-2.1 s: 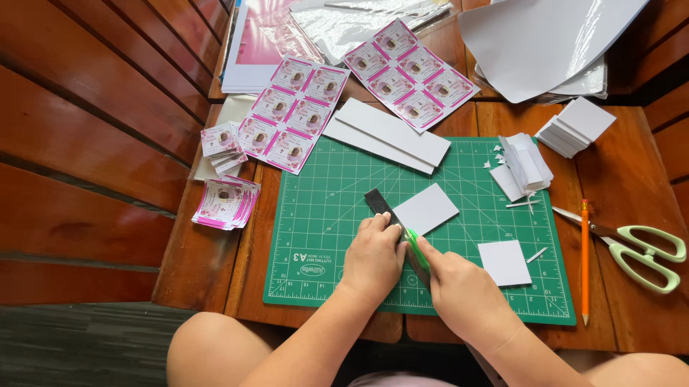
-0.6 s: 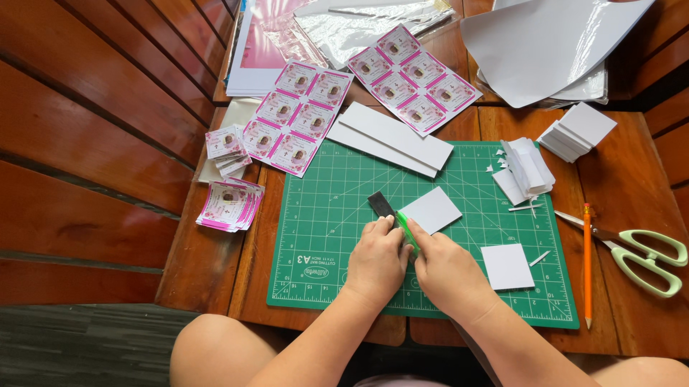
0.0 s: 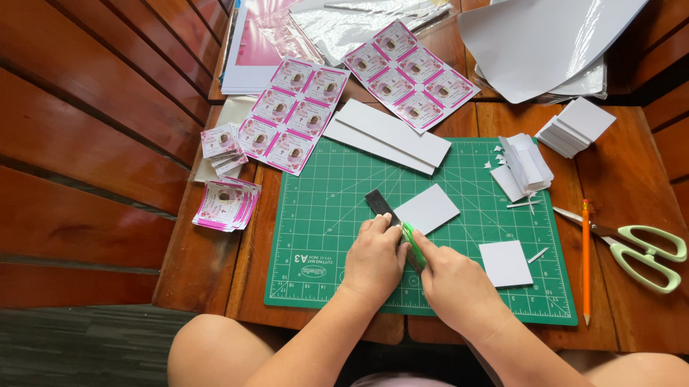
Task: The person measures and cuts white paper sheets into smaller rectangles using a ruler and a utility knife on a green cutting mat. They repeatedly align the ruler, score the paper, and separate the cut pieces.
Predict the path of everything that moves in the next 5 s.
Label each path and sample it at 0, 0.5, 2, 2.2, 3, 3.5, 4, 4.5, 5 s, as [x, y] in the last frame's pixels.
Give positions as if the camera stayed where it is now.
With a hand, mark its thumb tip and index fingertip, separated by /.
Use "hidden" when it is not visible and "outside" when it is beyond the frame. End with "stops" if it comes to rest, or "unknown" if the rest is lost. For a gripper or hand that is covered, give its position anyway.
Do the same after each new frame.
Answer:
green utility knife: [415, 246] [428, 263] [408, 236] [419, 251] [419, 231] [406, 231] [406, 231] [404, 230] [468, 265]
dark metal ruler: [420, 273] [431, 285] [412, 258] [422, 276] [424, 274] [411, 257] [411, 258] [410, 256] [435, 285]
right hand: [430, 265]/[415, 232] [445, 286]/[429, 250] [426, 254]/[408, 223] [436, 272]/[421, 238] [432, 255]/[419, 220] [420, 250]/[405, 217] [421, 251]/[406, 217] [419, 248]/[404, 217] [478, 285]/[467, 240]

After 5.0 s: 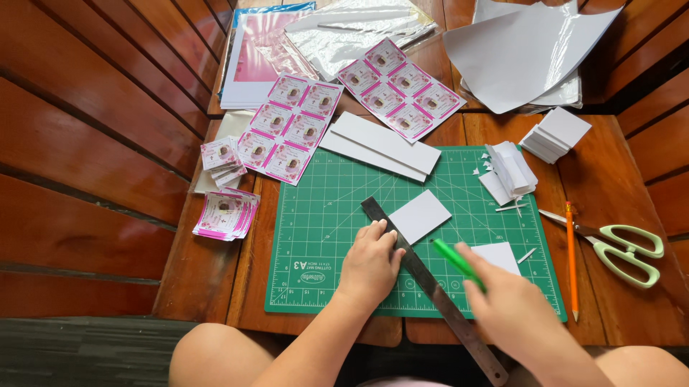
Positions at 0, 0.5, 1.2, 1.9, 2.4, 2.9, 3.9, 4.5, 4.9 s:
green utility knife: [461, 266] [548, 261] [536, 253] stops
dark metal ruler: [431, 288] [427, 290] [427, 290] [436, 221] [403, 233] stops
white rectangular card: [420, 216] [420, 216] [420, 216] [381, 217] [368, 209] [361, 216] [374, 232] [377, 234] [380, 239]
white square card: hidden [376, 254] [374, 255] [360, 233] [342, 223] [328, 231] [372, 241] [378, 239] [382, 243]
left hand: [400, 252]/[394, 238] [381, 266]/[374, 244] [385, 268]/[374, 244] [368, 254]/[342, 248] [344, 240]/[326, 233] [307, 239]/[338, 210] [380, 253]/[365, 221] [369, 248]/[368, 241] [372, 252]/[378, 252]
right hand: [471, 284]/[459, 242] [553, 270]/[535, 269] [479, 267]/[487, 241] [458, 257]/[450, 232] [377, 242]/[381, 210] [380, 215]/[356, 197] [388, 244]/[376, 219] [371, 253]/[390, 228] [365, 264]/[389, 219]

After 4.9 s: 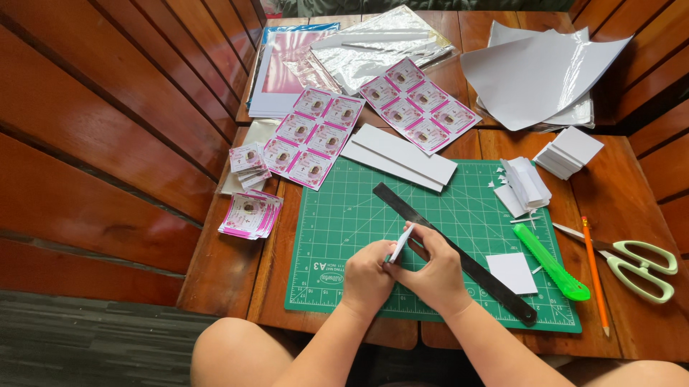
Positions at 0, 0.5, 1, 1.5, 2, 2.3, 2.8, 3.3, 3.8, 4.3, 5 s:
orange pencil: [595, 275] [595, 275] [595, 275] [595, 275] [595, 275] [595, 275] [595, 275] [645, 264] [484, 267] [479, 267] [517, 298]
white rectangular card: [399, 244] [406, 254] stops
white square card: [402, 247] [409, 257] [410, 257] stops
left hand: [391, 256]/[397, 256] [424, 285]/[407, 239] [417, 288]/[406, 245] [417, 288]/[407, 248] [422, 288]/[411, 245] stops
right hand: [384, 267]/[409, 224] [405, 288]/[402, 238] [408, 286]/[404, 240] [408, 286]/[402, 238] [407, 288]/[400, 237] [406, 288]/[402, 234] [601, 291]/[622, 311] [596, 259]/[600, 263] [442, 252]/[436, 247] [436, 251]/[430, 248] [467, 289]/[458, 291]

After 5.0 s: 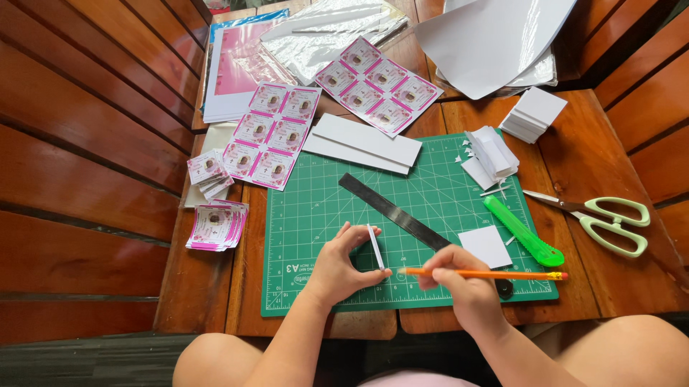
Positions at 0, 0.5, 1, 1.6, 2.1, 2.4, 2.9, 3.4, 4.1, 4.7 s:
dark metal ruler: [423, 233] [423, 233] [423, 233] [423, 233] [423, 233] [423, 233] [423, 233] [388, 238] [423, 249] [420, 247]
orange pencil: [482, 274] [443, 248] [467, 277] [447, 256] [607, 154] [592, 117] [569, 188] [568, 205] stops
white rectangular card: [375, 247] [374, 247] [374, 247] [393, 257] [368, 262] [364, 259] [359, 247] [362, 242] [366, 242] [372, 235]
white square card: [378, 249] [378, 249] [377, 249] [419, 282] [560, 142] [535, 106] stops
left hand: [390, 276]/[378, 238] [391, 275]/[380, 234] [391, 276]/[379, 237] [408, 284]/[420, 269] [368, 267]/[374, 251] [364, 262]/[361, 251] [374, 273]/[336, 228] [366, 268]/[344, 229] [368, 261]/[341, 219] [369, 257]/[356, 222]
right hand: [435, 271]/[427, 274] [402, 239]/[394, 235] [419, 280]/[411, 286] [422, 280]/[428, 268] [576, 151]/[587, 153] [567, 106]/[583, 110] [577, 201]/[585, 184] [457, 267]/[458, 252] [417, 290]/[409, 269] [410, 305]/[406, 278]

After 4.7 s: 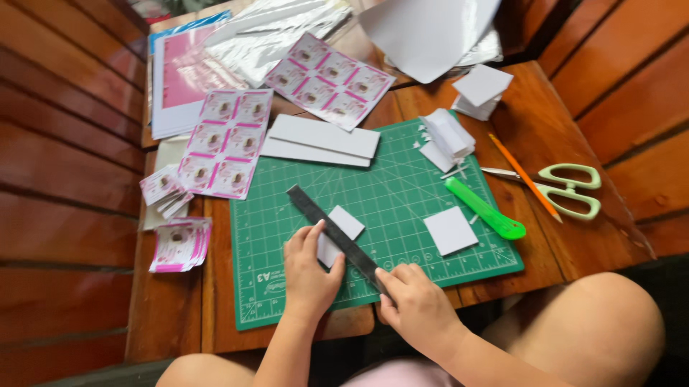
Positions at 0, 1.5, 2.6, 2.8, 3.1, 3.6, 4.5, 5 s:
dark metal ruler: [351, 250] [370, 217] [340, 243] stops
right hand: [385, 297]/[377, 272] [408, 276]/[405, 251] [376, 297]/[369, 268] stops

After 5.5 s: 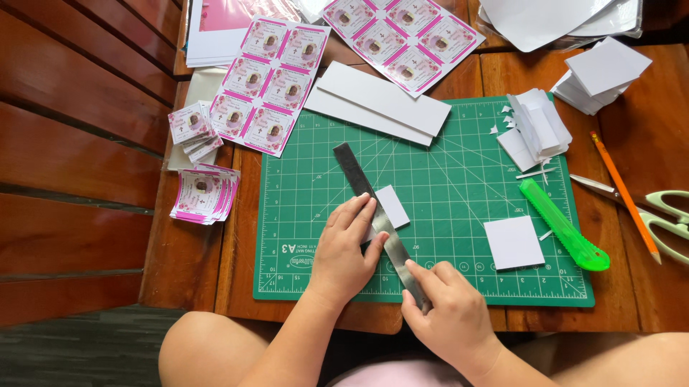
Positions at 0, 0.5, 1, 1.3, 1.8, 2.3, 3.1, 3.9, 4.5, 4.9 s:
dark metal ruler: [383, 227] [433, 207] stops
white rectangular card: [389, 209] [355, 240] [357, 217] [367, 221] [396, 215] [385, 222] [363, 243] [368, 240] [365, 242] [370, 238]
white square card: [514, 243] [504, 235] [515, 239] [494, 213] [380, 242] [378, 239] [366, 249] [371, 245] stops
left hand: [384, 234]/[373, 200] [367, 266]/[339, 223] [350, 224]/[350, 201] [359, 232]/[365, 207] [385, 248]/[391, 228] [387, 246]/[372, 239] [380, 286]/[376, 212] [379, 283]/[379, 221] [384, 284]/[379, 215] [385, 276]/[382, 213]
right hand: [410, 294]/[409, 262] [499, 235]/[509, 210] [508, 244]/[525, 215] [519, 209]/[503, 201] [387, 244]/[411, 203] [380, 261]/[397, 203] [360, 279]/[374, 217] [369, 277]/[376, 207] [376, 246]/[379, 215] [377, 260]/[380, 221]

